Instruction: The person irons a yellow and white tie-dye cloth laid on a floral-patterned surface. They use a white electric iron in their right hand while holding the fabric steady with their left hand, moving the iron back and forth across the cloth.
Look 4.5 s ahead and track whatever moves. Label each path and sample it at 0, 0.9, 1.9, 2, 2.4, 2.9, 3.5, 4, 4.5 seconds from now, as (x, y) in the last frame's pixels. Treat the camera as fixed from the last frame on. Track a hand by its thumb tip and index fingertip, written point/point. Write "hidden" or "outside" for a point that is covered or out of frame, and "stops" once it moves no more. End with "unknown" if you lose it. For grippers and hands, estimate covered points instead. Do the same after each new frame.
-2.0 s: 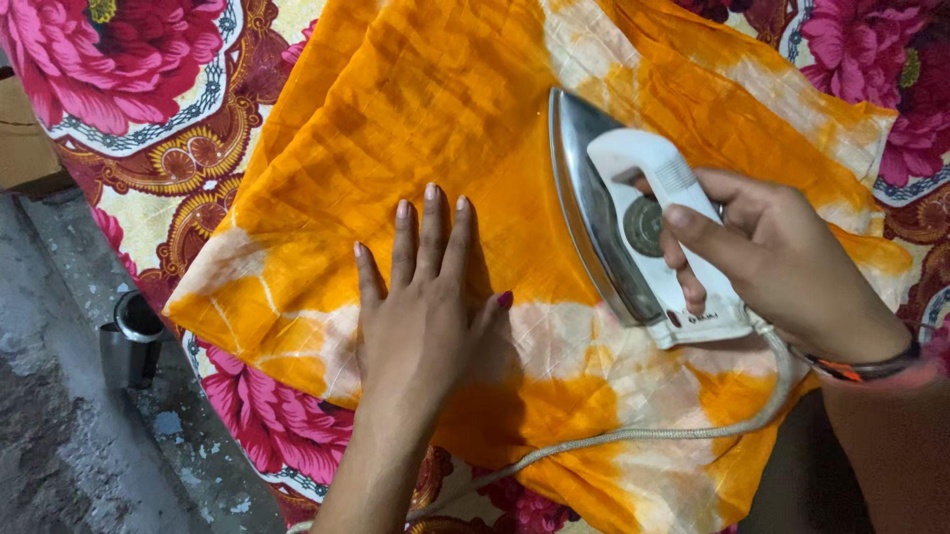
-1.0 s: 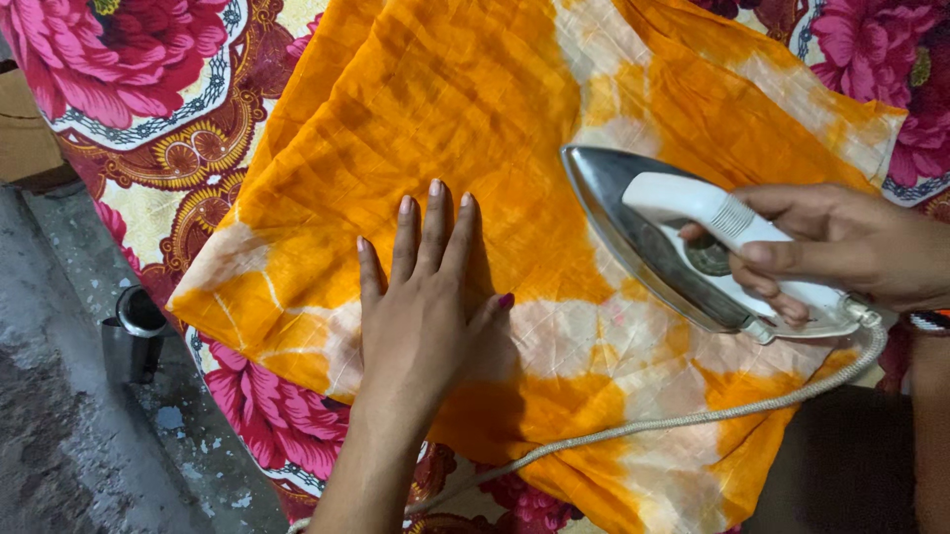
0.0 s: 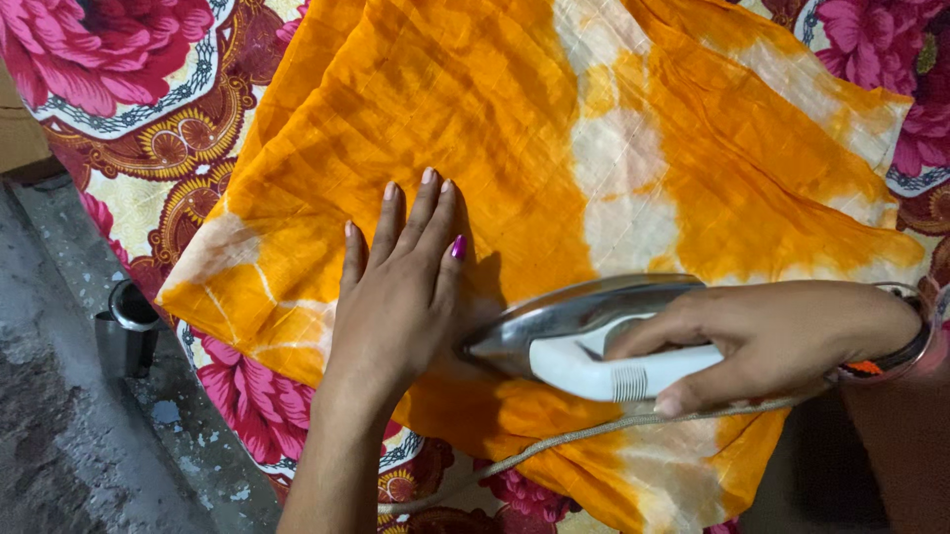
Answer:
white electric iron: (616, 341) (662, 199) (602, 221) (555, 253) (470, 173) (498, 159) (590, 216) (625, 241) (640, 251)
left hand: (455, 255)/(446, 184) (489, 267)/(444, 183) (507, 329)/(419, 170) (502, 331)/(396, 179) (493, 338)/(381, 186) (485, 320)/(387, 184) (548, 332)/(464, 173) (515, 338)/(473, 188) (514, 331)/(474, 186)
right hand: (650, 412)/(602, 375) (694, 197)/(670, 168) (614, 240)/(587, 201) (581, 276)/(546, 240) (470, 162)/(462, 154) (500, 136)/(491, 129) (611, 204)/(590, 197) (634, 232)/(611, 241) (644, 244)/(638, 252)

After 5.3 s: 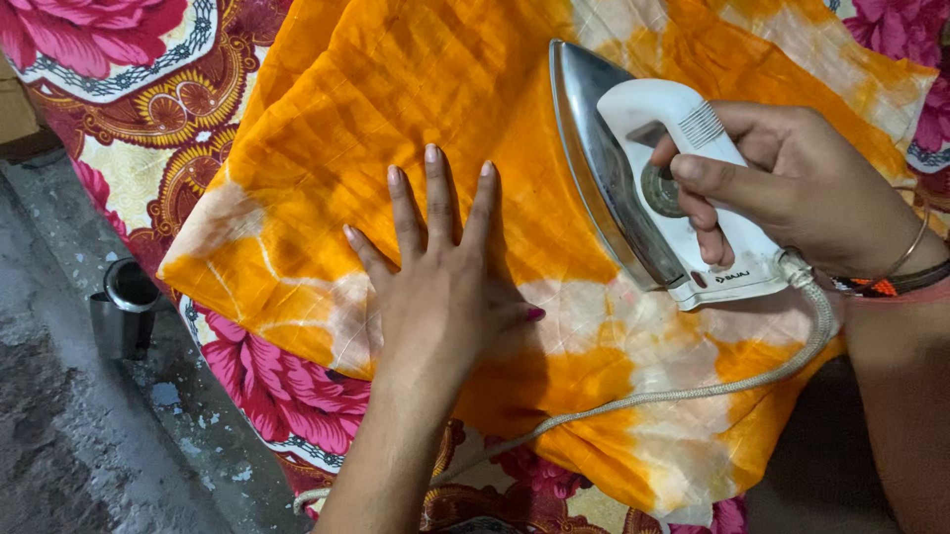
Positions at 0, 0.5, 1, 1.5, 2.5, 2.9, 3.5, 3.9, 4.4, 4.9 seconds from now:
white electric iron: (661, 182) (678, 178) (695, 229) (666, 262) (624, 315) (668, 182) (618, 228) (675, 179) (613, 247) (613, 232)
left hand: (529, 315)/(486, 162) (529, 316)/(485, 161) (530, 317)/(486, 161) (521, 315)/(488, 159) (441, 316)/(453, 164) (452, 312)/(440, 165) (484, 317)/(447, 156) (488, 312)/(447, 158) (474, 320)/(441, 151) (472, 319)/(429, 147)
right hand: (687, 173)/(664, 169) (710, 173)/(680, 155) (730, 262)/(704, 245) (698, 321)/(654, 303) (661, 412)/(634, 385) (680, 179)/(655, 159) (616, 230)/(599, 198) (692, 140)/(684, 179) (613, 263)/(625, 290) (612, 238)/(605, 245)

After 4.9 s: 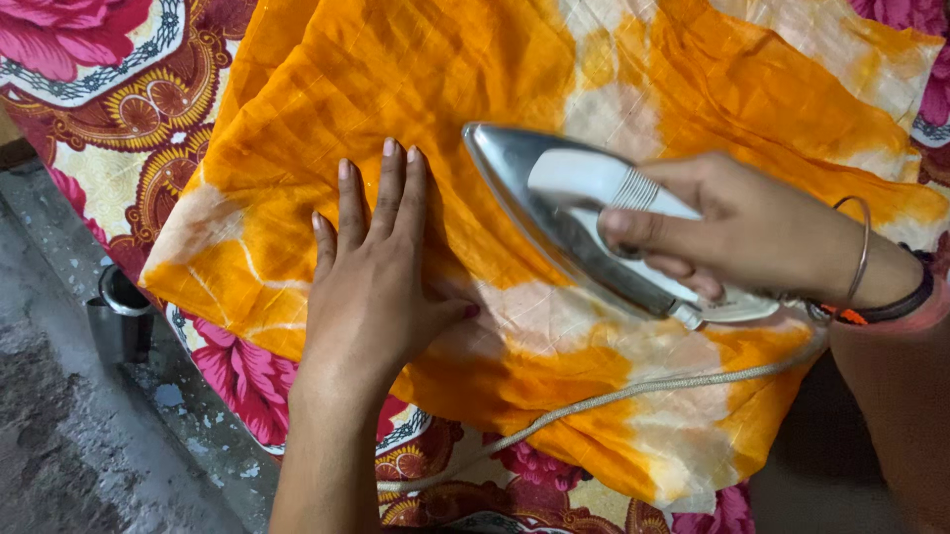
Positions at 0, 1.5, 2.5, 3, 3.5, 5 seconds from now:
white electric iron: (606, 223) (675, 174) (594, 226) (580, 228) (653, 192) (608, 162)
left hand: (464, 316)/(412, 140) (465, 318)/(415, 141) (475, 320)/(401, 140) (503, 289)/(406, 148) (497, 298)/(408, 148) (490, 293)/(407, 146)
right hand: (605, 229)/(598, 235) (677, 156)/(679, 196) (598, 239)/(613, 270) (585, 237)/(576, 248) (649, 190)/(646, 223) (622, 117)/(589, 134)

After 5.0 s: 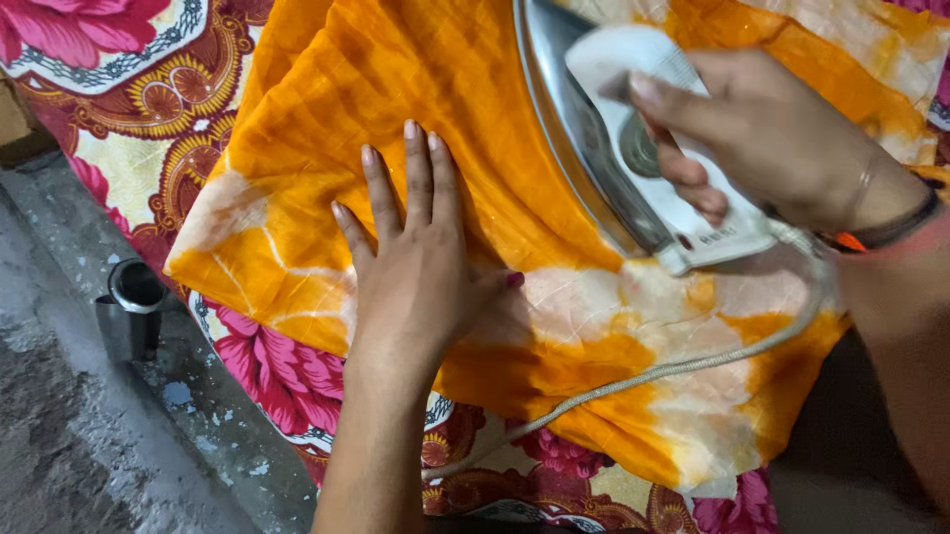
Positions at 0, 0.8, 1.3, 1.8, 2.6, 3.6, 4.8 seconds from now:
white electric iron: (634, 144) (705, 195) (681, 202) (641, 208) (593, 210) (592, 214) (619, 182)
left hand: (512, 280)/(429, 132) (510, 269)/(430, 133) (514, 272)/(431, 136) (513, 272)/(432, 137) (521, 266)/(434, 134) (527, 268)/(438, 135) (428, 227)/(334, 217)
right hand: (650, 97)/(613, 117) (724, 148)/(726, 199) (669, 180)/(704, 219) (624, 244)/(653, 241) (582, 223)/(584, 193) (592, 222)/(588, 190) (631, 211)/(643, 148)

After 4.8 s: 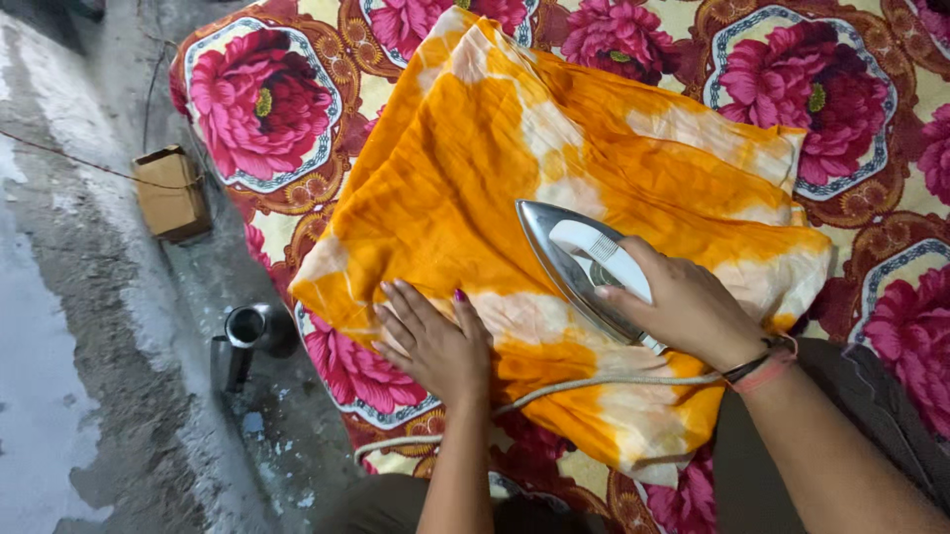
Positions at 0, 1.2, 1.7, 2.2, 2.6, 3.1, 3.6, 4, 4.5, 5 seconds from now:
white electric iron: (594, 273) (566, 282) (599, 293) (578, 252) (580, 252) (585, 241) (642, 284) (656, 295) (655, 310) (626, 323)
left hand: (457, 295)/(392, 281) (452, 311)/(388, 303) stops
right hand: (599, 293)/(613, 251) (563, 286)/(582, 274) (596, 289)/(606, 265) (575, 247)/(594, 240) (580, 239)/(601, 232) (584, 229)/(607, 216) (636, 276)/(654, 262) (657, 294)/(680, 284) (646, 317)/(669, 304) (625, 342)/(633, 321)

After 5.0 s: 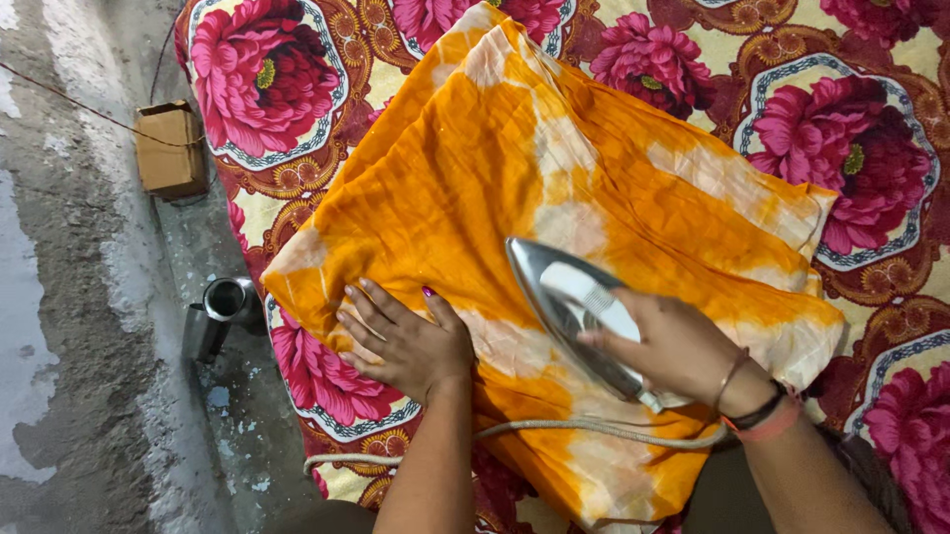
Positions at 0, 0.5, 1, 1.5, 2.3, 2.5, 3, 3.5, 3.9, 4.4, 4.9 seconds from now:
white electric iron: (582, 316) (560, 326) (551, 326) (589, 319) (565, 363) (565, 359) (604, 371) (612, 347) (600, 355) (565, 340) (561, 327)
left hand: (428, 294)/(358, 282) (425, 294)/(355, 281) (428, 297)/(360, 287) (532, 398)/(518, 379) (491, 335)/(475, 280) (503, 365)/(470, 294) (536, 391)/(510, 293) (529, 351)/(494, 268) (509, 325)/(482, 252) (501, 320)/(482, 251) (501, 321)/(481, 252)
right hand: (577, 335)/(591, 316) (561, 356)/(567, 335) (552, 351)/(560, 332) (584, 318)/(591, 321) (548, 359)/(560, 369) (558, 362)/(563, 355) (600, 367)/(608, 368) (607, 345)/(615, 353) (591, 355)/(601, 364) (557, 340)/(566, 340) (550, 325)/(566, 328)

